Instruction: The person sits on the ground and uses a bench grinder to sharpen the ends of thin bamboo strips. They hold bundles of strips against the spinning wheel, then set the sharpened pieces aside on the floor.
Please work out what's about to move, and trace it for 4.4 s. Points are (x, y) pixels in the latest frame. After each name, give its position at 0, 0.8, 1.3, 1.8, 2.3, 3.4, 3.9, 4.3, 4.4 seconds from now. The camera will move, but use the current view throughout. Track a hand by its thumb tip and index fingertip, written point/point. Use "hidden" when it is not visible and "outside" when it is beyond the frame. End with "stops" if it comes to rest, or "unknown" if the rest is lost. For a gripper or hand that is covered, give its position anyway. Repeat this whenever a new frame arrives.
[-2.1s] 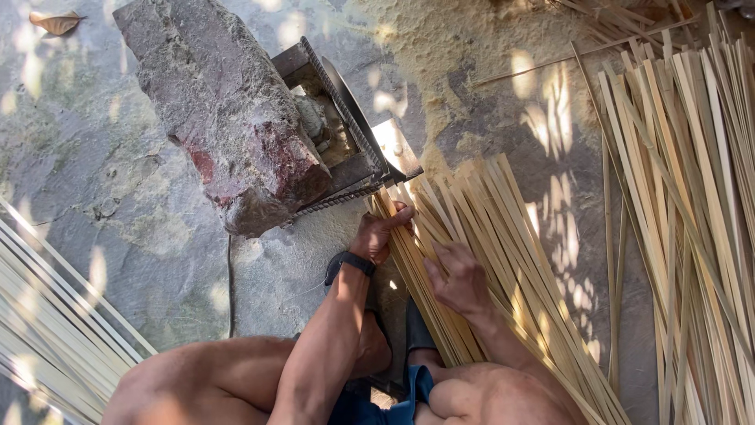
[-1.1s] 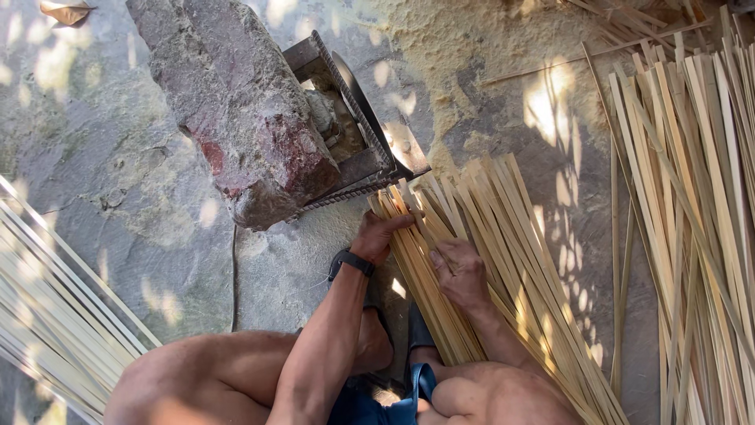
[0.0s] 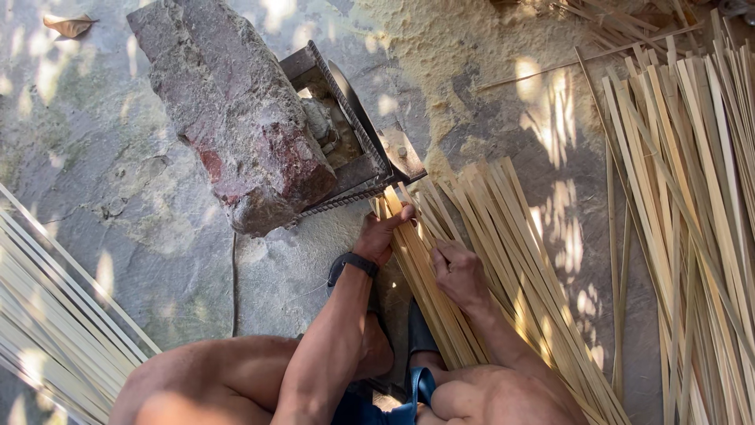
right hand: (435, 249)/(435, 237) (433, 241)/(433, 229) (442, 247)/(445, 233) (417, 210)/(419, 212) (429, 232)/(429, 223) (439, 242)/(440, 228) (415, 210)/(416, 196) (429, 253)/(432, 236) (429, 233)/(428, 222)

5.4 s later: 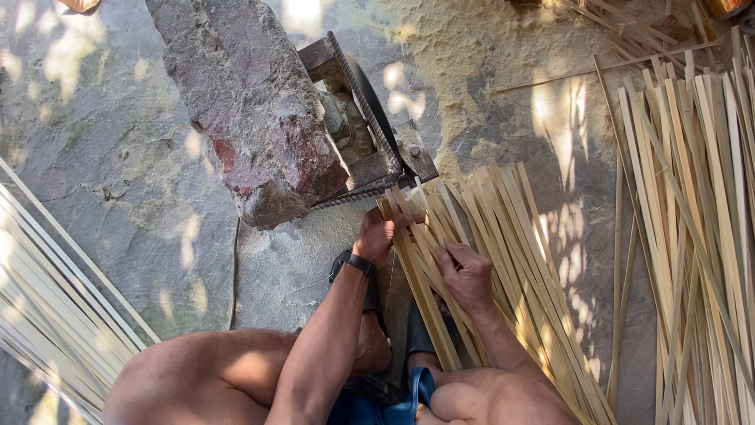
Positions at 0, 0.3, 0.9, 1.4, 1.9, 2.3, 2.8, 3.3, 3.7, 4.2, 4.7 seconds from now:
small bundle of thin bamboo strips: (422, 290) (424, 289) (432, 288) (432, 295) (431, 289) (430, 296) (437, 293) (435, 289) (439, 293) (430, 290) (434, 287)
right hand: (438, 249)/(442, 237) (428, 217)/(430, 208) (445, 240)/(442, 230) (448, 247)/(452, 232) (428, 216)/(427, 206) (440, 260)/(451, 237) (425, 215)/(426, 203) (436, 235)/(434, 222) (438, 230)/(436, 215) (451, 241)/(450, 225) (439, 226)/(438, 219)

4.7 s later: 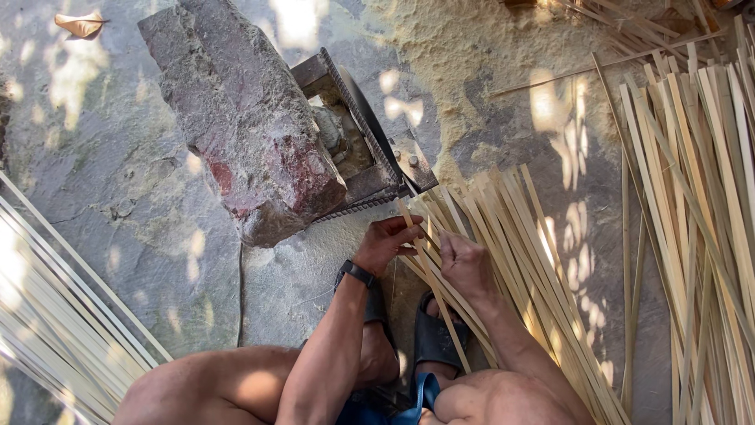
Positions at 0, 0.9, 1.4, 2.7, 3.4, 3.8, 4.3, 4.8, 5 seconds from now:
thick bundle of thin bamboo strips: hidden hidden hidden hidden outside outside outside (705, 390) (610, 376)
left hand: (415, 230)/(419, 220) (421, 214)/(429, 214) (421, 245)/(417, 250) (579, 322)/(578, 307) (609, 343)/(599, 307) (623, 341)/(613, 305) (695, 325)/(653, 267) (713, 345)/(719, 336) (623, 334)/(626, 329)
right hand: (441, 236)/(440, 229) (440, 243)/(439, 229) (478, 322)/(511, 280) (678, 338)/outside outside outside outside outside outside/(648, 422)

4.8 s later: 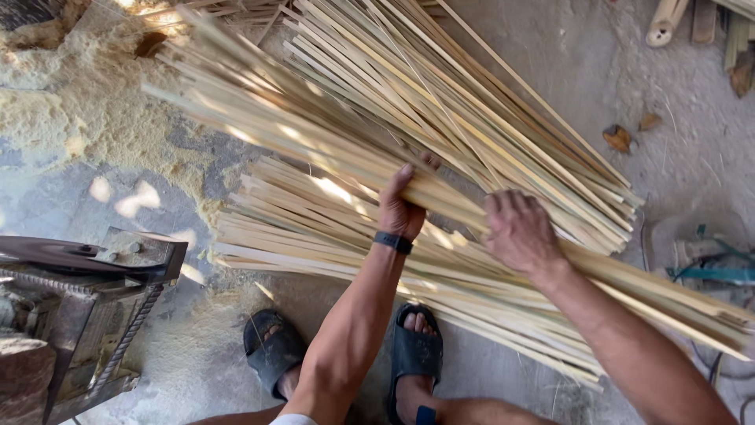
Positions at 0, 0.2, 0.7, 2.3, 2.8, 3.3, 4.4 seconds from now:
thick bundle of thin bamboo strips: (442, 201) (402, 246) (345, 280) hidden (321, 14) (320, 372) (274, 326)
single long pale bamboo strip: hidden (425, 133) (449, 170) hidden hidden hidden hidden
left hand: (406, 173)/(421, 160) (372, 214)/(379, 207) (311, 259)/(317, 243) unknown
right hand: (488, 227)/(492, 198) (449, 279)/(456, 248) (474, 218)/(472, 211) unknown

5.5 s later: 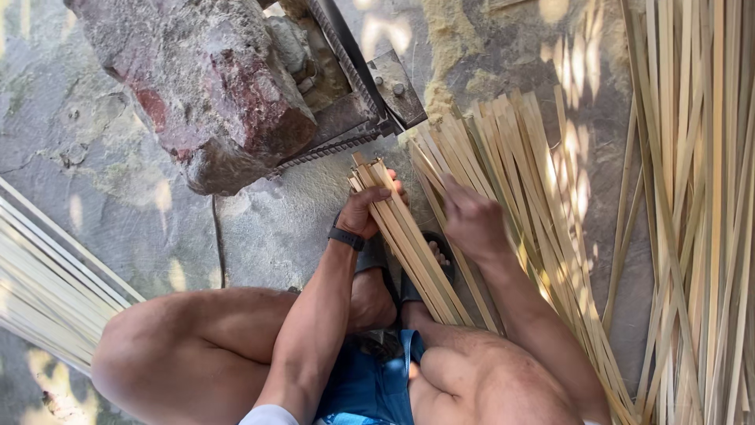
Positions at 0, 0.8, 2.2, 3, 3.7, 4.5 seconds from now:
left hand: (387, 193)/(392, 174) (399, 189)/(403, 181) (394, 174)/(393, 165) (397, 171)/(396, 164) stops
right hand: (446, 196)/(443, 182) (446, 242)/(450, 234) (432, 223)/(433, 209) (427, 220)/(431, 203) (430, 207)/(435, 191) (437, 212)/(440, 195)

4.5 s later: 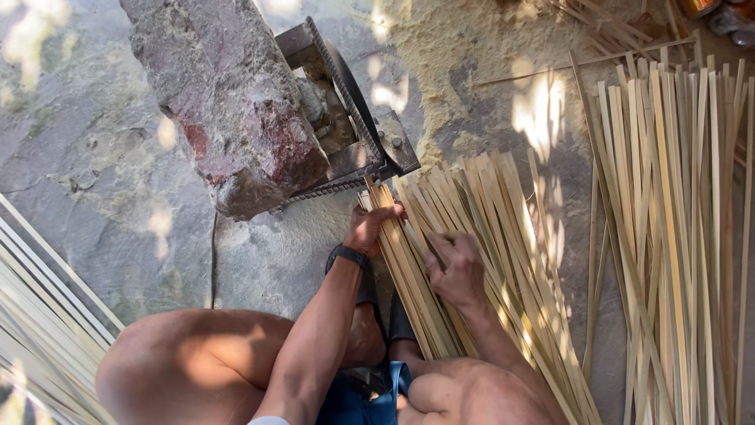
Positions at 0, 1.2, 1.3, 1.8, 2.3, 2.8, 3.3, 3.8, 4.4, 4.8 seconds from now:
right hand: (431, 243)/(434, 228) (406, 194)/(406, 180) (408, 200)/(408, 186) (418, 214)/(418, 206) (428, 251)/(431, 231) (409, 199)/(409, 190) (431, 253)/(432, 235) (408, 195)/(407, 195) (415, 259)/(420, 251) (426, 219)/(427, 206)

